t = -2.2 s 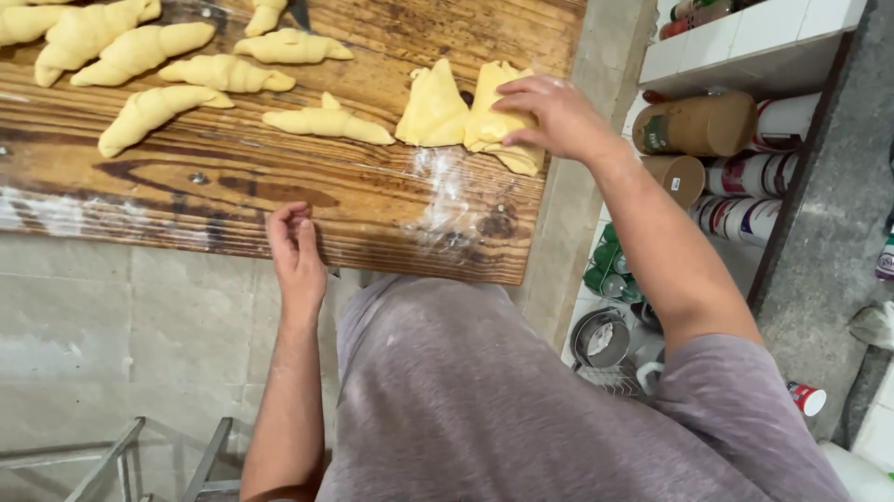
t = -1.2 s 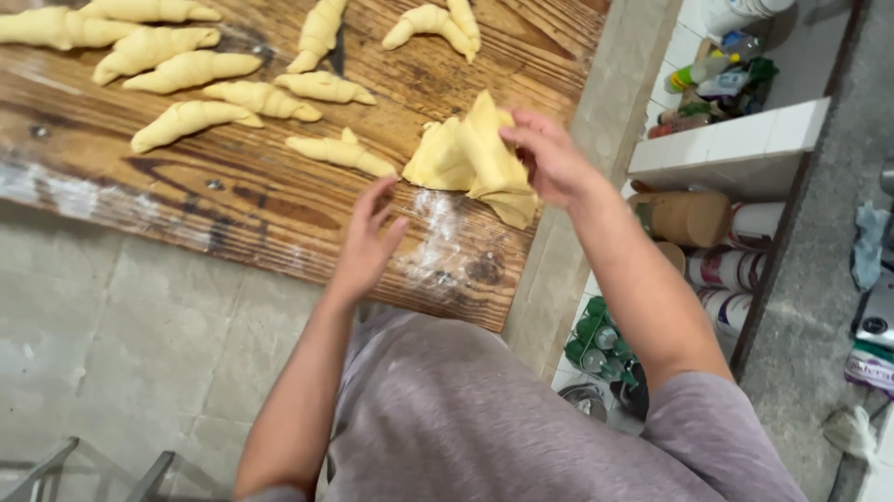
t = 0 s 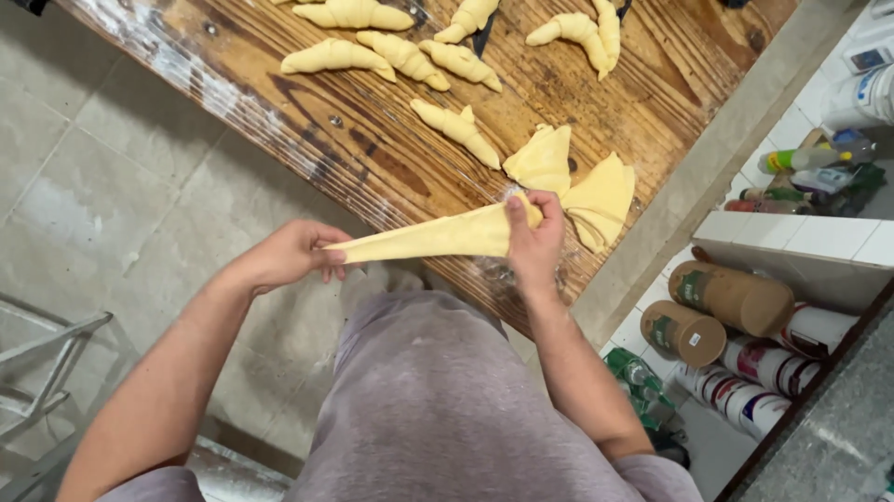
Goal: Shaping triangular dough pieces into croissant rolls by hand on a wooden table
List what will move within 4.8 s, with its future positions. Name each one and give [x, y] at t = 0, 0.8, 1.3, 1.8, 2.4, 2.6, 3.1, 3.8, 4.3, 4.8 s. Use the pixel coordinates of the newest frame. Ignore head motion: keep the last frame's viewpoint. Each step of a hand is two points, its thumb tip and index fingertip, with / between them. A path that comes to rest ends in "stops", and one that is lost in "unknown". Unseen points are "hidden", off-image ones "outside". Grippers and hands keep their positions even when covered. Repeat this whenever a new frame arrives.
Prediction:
yellow croissant dough piece: [450, 234] [428, 180] [431, 186] [418, 157] [420, 204] [410, 166] [429, 214] [428, 206] [394, 142] [400, 184]
left hand: [347, 257]/[363, 250] [422, 238]/[423, 221] [414, 256]/[418, 243] [399, 150]/[369, 112] [396, 156]/[398, 123] [383, 145]/[385, 111] [398, 156]/[401, 124] [392, 166]/[407, 130] [357, 128]/[372, 99] [371, 131]/[377, 101]
right hand: [515, 194]/[525, 198] [442, 246]/[441, 226] [461, 242]/[459, 220] [422, 156]/[434, 109] [393, 211]/[398, 160] [389, 181]/[398, 134] [408, 233]/[413, 183] [425, 221]/[413, 194] [391, 150]/[399, 106] [383, 187]/[397, 130]

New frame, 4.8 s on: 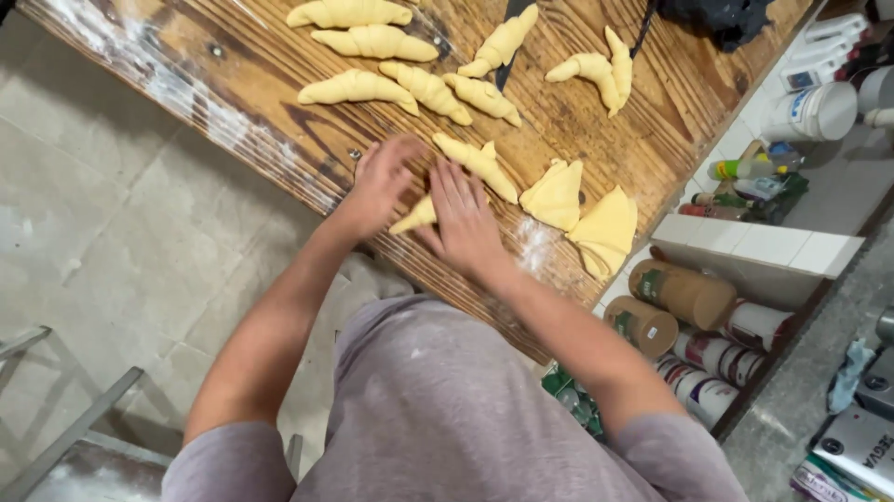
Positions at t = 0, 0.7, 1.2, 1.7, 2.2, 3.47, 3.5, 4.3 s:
yellow croissant dough piece: [420, 213] [422, 160] stops
yellow croissant dough piece: [606, 226] [606, 226] [602, 224] [636, 179] [584, 250] [498, 249] [499, 250] [497, 229]
left hand: [411, 172]/[414, 138] [379, 197]/[416, 174] [428, 197]/[441, 180] [487, 186]/[493, 171] [603, 281]/[601, 266] [502, 319]/[501, 295] [503, 312]/[500, 294] [496, 248]/[476, 213]
right hand: [412, 222]/[428, 164] [499, 190]/[503, 165] [603, 235]/[608, 214] [680, 187]/[665, 181] [616, 240]/[607, 231] [520, 314]/[525, 295] [520, 310]/[522, 295] [517, 247]/[540, 206]

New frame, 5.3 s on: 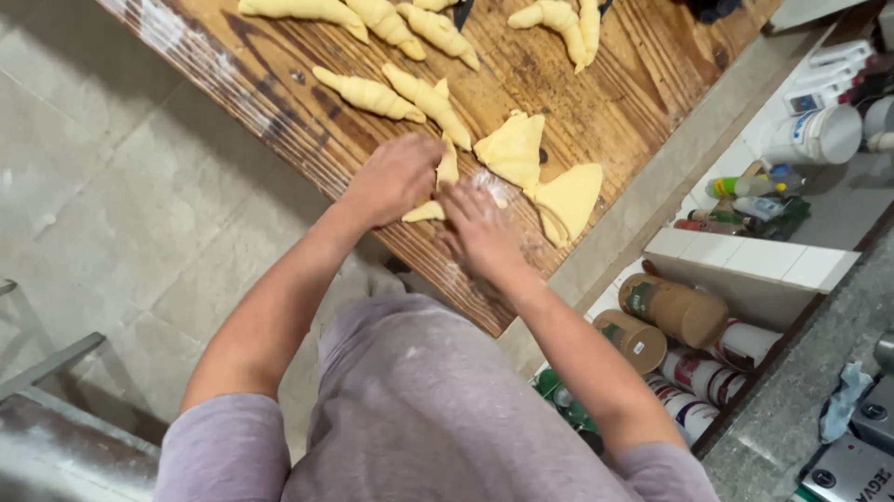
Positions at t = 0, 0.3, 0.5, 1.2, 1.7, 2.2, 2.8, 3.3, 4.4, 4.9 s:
yellow croissant dough piece: [439, 204] [458, 241] [445, 227] [447, 232] [444, 189] [428, 150] [446, 125] [529, 56] stops
yellow croissant dough piece: [570, 198] [570, 198] [570, 198] [570, 198] [570, 198] [570, 198] [570, 198] [557, 193] [655, 180] [529, 238]
left hand: [430, 170]/[446, 145] [444, 198]/[460, 174] [439, 169]/[448, 142] [438, 183]/[450, 153] [432, 192]/[447, 153] [380, 136]/[376, 95] [328, 161]/[344, 151] [350, 171]/[359, 160] [435, 217]/[444, 207] [508, 254]/[509, 251]
right hand: [436, 227]/[438, 183] [459, 264]/[452, 239] [423, 218]/[442, 172] [428, 233]/[444, 184] [453, 201]/[446, 175] [431, 101]/[451, 54] [473, 119]/[470, 104] [542, 206]/[564, 155] [705, 177]/[685, 171] [592, 199]/[578, 202]

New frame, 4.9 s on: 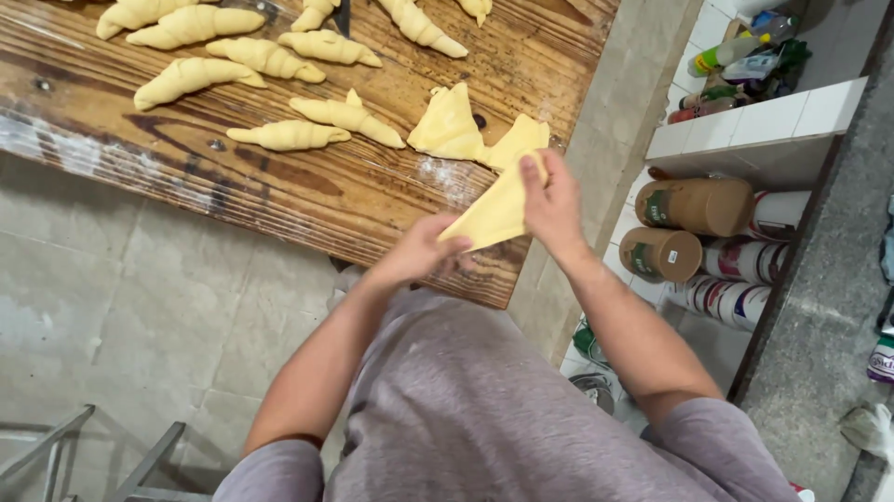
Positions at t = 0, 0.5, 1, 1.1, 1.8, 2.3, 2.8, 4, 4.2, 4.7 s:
yellow croissant dough piece: [497, 209] [470, 239] [393, 203] [388, 201] [384, 199] [401, 222] [364, 199] [401, 222] [362, 207] [383, 215]
left hand: [471, 237]/[472, 234] [370, 276]/[382, 274] [420, 268]/[407, 239] [410, 254]/[405, 238] [392, 237]/[360, 206] [370, 220]/[373, 183] [338, 200]/[332, 162] [363, 213]/[362, 172] [335, 191]/[323, 156] [359, 206]/[353, 167]
right hand: [532, 153]/[522, 160] [531, 190]/[521, 195] [433, 256]/[428, 232] [424, 245]/[417, 233] [393, 234]/[384, 186] [407, 241]/[394, 231] [350, 210]/[336, 159] [408, 252]/[390, 217] [335, 205]/[340, 143] [385, 230]/[371, 203]

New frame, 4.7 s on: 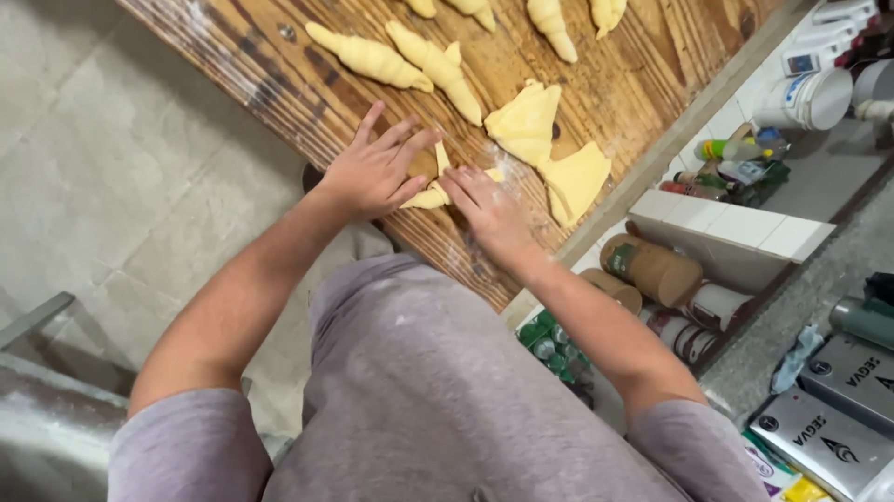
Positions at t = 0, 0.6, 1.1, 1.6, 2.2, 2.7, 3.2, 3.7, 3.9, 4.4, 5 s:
yellow croissant dough piece: [441, 191] [420, 132] [599, 57] [602, 66] stops
yellow croissant dough piece: [577, 181] [577, 181] [577, 181] [572, 182] [560, 214] [515, 246] [519, 240] [496, 229] [468, 207] [446, 201] [438, 177]
left hand: [434, 177]/[439, 132] [332, 138]/[337, 107] [323, 163]/[333, 147] [376, 177]/[381, 158] [542, 218]/[549, 202] [525, 256]/[529, 243] [453, 246]/[461, 237] [406, 179]/[419, 174] [438, 213]/[434, 190] [436, 256]/[439, 246] [433, 177]/[429, 135]
right hand: [440, 209]/[440, 176] [423, 155]/[432, 108] [584, 109]/[610, 77] [562, 192]/[580, 167] [580, 205]/[573, 180] [543, 205]/[514, 205] [595, 210]/[581, 206] [543, 236]/[534, 235] [495, 259]/[508, 240] [475, 236]/[472, 223] [441, 209]/[441, 175]

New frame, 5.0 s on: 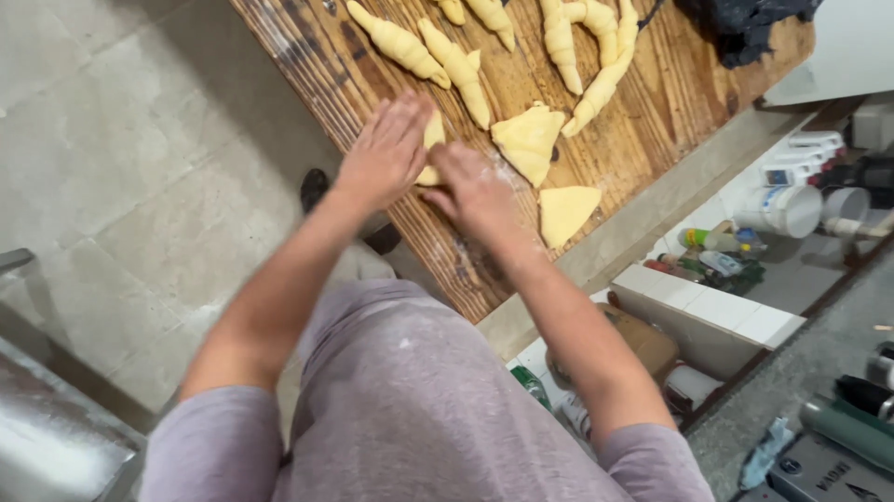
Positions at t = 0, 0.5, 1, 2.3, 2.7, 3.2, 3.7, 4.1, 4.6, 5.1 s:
yellow croissant dough piece: [432, 156] [417, 179] [443, 206] [418, 103] [460, 130] [647, 123] stops
yellow dough triangle: [566, 213] [566, 213] [566, 213] [566, 213] [566, 213] [557, 210] [560, 212] [555, 211] [540, 236] [626, 243]
yellow dough triangle: hidden hidden hidden hidden hidden hidden hidden hidden [535, 248] [547, 185]
left hand: [426, 155]/[430, 114] [412, 136]/[417, 98] [419, 161]/[433, 127] [315, 86]/[333, 57] [324, 134]/[341, 120] [397, 161]/[410, 151] [451, 197]/[464, 182] [565, 220]/[551, 198] [539, 215]/[539, 216] [534, 187]/[509, 139]
right hand: [429, 188]/[434, 154] [396, 178]/[412, 126] [443, 216]/[429, 198] [423, 124]/[439, 85] [482, 133]/[494, 102] [535, 227]/[585, 186] [574, 220]/[577, 215] [572, 218]/[570, 212] [566, 240]/[562, 237] [672, 240]/[664, 231]

